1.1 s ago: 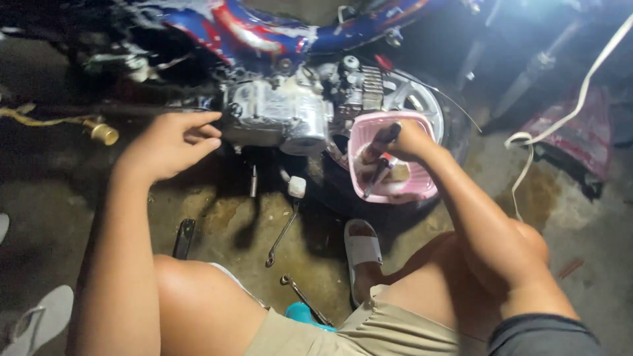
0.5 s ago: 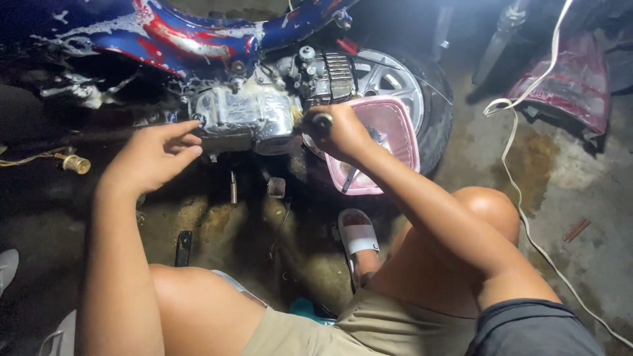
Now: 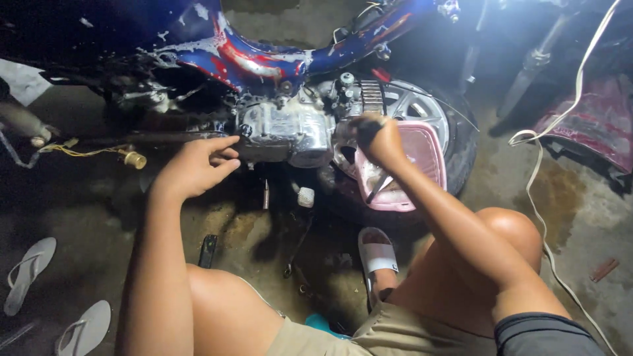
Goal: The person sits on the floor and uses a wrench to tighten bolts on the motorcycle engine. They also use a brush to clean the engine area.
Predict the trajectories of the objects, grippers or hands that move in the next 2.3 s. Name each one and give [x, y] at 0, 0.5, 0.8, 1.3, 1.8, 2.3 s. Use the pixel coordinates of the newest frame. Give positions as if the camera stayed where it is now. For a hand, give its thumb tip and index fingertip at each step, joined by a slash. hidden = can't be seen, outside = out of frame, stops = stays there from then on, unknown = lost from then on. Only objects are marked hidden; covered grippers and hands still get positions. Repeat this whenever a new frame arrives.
black-handled cleaning brush: [360, 128] [359, 134] [361, 128] [362, 139] [347, 156] [307, 129]
left hand: [235, 162]/[237, 138] [231, 165]/[231, 139] [232, 167]/[232, 142] [244, 163]/[246, 138] [239, 162]/[241, 136] [213, 178]/[215, 152]
right hand: [352, 131]/[348, 126] [350, 130]/[350, 125] [350, 129]/[349, 123] [352, 134]/[355, 133] [335, 153]/[337, 153] [296, 136]/[298, 130]

